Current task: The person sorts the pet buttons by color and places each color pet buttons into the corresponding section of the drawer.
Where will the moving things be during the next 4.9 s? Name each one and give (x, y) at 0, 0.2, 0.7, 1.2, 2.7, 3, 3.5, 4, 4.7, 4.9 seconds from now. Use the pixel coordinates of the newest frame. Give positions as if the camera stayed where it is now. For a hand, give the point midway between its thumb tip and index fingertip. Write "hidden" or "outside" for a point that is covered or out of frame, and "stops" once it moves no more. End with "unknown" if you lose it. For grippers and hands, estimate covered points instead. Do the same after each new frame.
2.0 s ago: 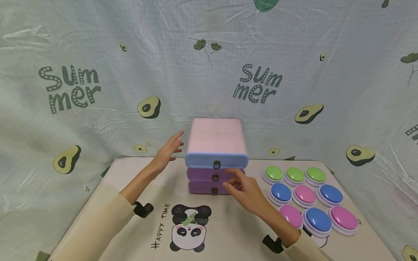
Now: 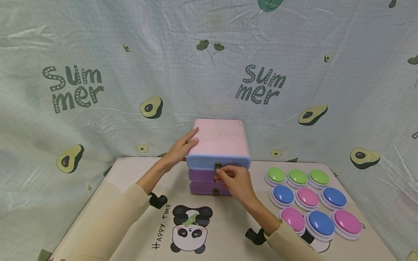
blue plastic drawer: (219, 162) (219, 163) (219, 166) (219, 170) (218, 177) (218, 178) (219, 180) stops
right hand: (213, 172) (213, 174) (214, 179) (214, 186) (214, 201) (214, 203) (215, 208) (215, 210) (216, 212) (219, 213)

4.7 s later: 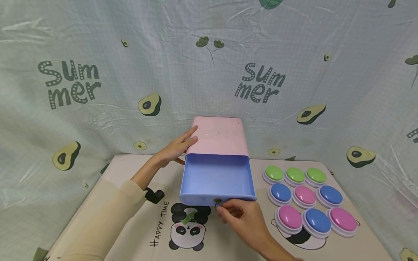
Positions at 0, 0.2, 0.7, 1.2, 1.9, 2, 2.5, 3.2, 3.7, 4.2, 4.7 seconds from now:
green pet button: (274, 174) (274, 174) (274, 174) (274, 174) (274, 174) (274, 174) (273, 171) (273, 172) (273, 165) (273, 153) (262, 144)
right hand: (215, 210) (218, 211) (244, 210) (267, 169) (264, 159) (264, 161) (264, 172) (264, 172) (265, 166) (264, 155) (253, 148)

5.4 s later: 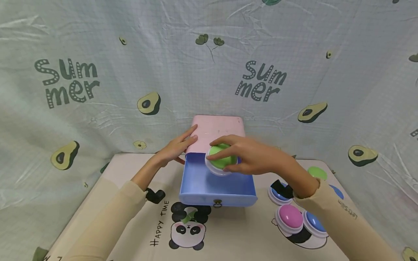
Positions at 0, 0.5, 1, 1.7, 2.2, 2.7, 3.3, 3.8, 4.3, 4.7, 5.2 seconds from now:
green pet button: (221, 159) (204, 171) (203, 175) (207, 179) (204, 178) stops
right hand: (212, 166) (196, 178) (195, 181) (199, 183) (197, 182) (198, 181) (201, 178) (247, 149) (278, 152) (284, 163) (286, 172)

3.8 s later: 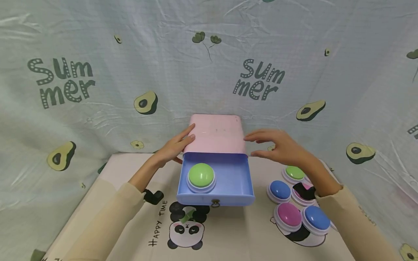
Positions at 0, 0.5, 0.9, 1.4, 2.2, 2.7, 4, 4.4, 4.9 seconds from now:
green pet button: (294, 173) (294, 173) (294, 173) (295, 174) (293, 174) (293, 172) (276, 149) (260, 152) (240, 167)
right hand: (245, 148) (277, 151) (283, 161) (285, 171) (285, 172) (285, 170) (266, 148) (249, 151) (230, 167)

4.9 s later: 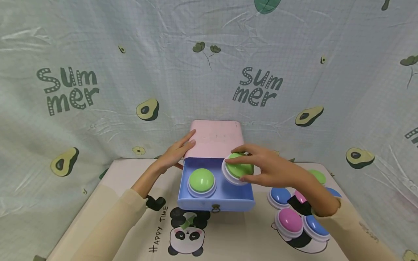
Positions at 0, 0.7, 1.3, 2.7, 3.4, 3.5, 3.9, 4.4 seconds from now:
green pet button: (238, 168) (231, 179) (230, 178) (227, 172) (225, 168) stops
right hand: (230, 171) (223, 183) (224, 182) (227, 179) (226, 172) (226, 172) (226, 171) (233, 164)

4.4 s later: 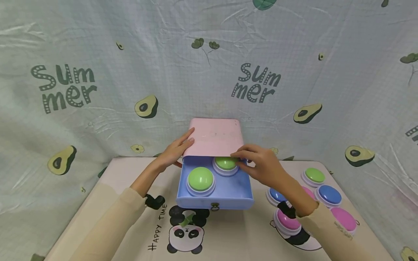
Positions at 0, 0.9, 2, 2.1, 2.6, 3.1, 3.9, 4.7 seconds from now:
green pet button: (313, 177) (313, 177) (313, 176) (312, 176) (313, 176) (313, 170) (301, 157) (271, 154)
right hand: (232, 161) (289, 150) (305, 174) (305, 174) (306, 173) (304, 168) (291, 156) (260, 156)

